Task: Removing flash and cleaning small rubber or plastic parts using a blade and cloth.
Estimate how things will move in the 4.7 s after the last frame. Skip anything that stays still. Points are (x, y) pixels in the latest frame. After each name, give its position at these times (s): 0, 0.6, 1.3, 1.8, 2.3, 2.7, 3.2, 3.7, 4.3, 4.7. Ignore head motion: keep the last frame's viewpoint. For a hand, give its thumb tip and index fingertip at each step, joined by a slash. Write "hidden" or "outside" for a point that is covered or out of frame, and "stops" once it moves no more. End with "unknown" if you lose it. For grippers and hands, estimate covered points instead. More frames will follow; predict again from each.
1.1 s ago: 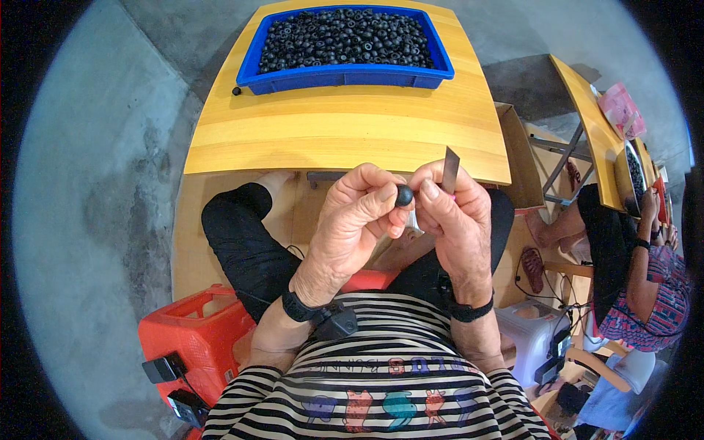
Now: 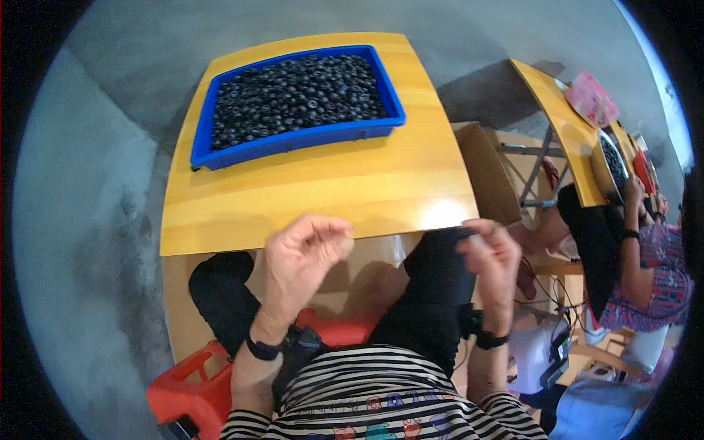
small blade with pink handle: (466, 233) (522, 191) (387, 245) (354, 260) (351, 283) (354, 256) (321, 221) (311, 231) (277, 253) (270, 265)
small black rubber part: hidden hidden (295, 104) (319, 250) (316, 282) (329, 270) (290, 231) (271, 246) (255, 246) (256, 247)
left hand: (348, 237)/(347, 230) (321, 123)/(318, 116) (301, 113)/(297, 105) (299, 244)/(306, 229) (297, 279)/(304, 255) (308, 266)/(318, 240) (272, 229)/(280, 207) (252, 243)/(266, 230) (237, 240)/(249, 233) (239, 243)/(249, 232)
right hand: (471, 239)/(467, 228) (512, 189)/(509, 182) (370, 261)/(364, 248) (317, 270)/(322, 234) (318, 297)/(313, 272) (331, 276)/(325, 258) (297, 238)/(293, 218) (284, 253)/(285, 229) (267, 263)/(269, 240) (270, 275)/(267, 242)

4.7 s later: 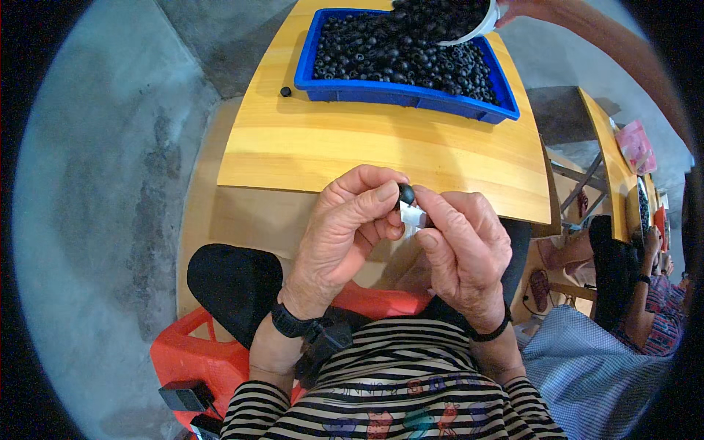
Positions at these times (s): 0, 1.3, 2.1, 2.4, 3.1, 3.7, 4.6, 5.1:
small blade with pink handle: (422, 219) (422, 219) (440, 186) (432, 201) (422, 224) (423, 219) (455, 207) (467, 212)
small black rubber part: (405, 195) (409, 204) (403, 210) (403, 200) (406, 203) (409, 205) (424, 213) (437, 214)
left hand: (384, 185)/(396, 176) (386, 194)/(402, 188) (385, 197)/(392, 193) (386, 192)/(393, 186) (389, 194)/(394, 191) (389, 194)/(395, 192) (407, 207)/(408, 197) (424, 207)/(421, 196)
right hand: (416, 230)/(426, 193) (418, 231)/(424, 196) (443, 196)/(444, 182) (436, 209)/(432, 199) (422, 228)/(428, 214) (425, 225)/(431, 214) (423, 221)/(429, 206) (438, 217)/(436, 212)

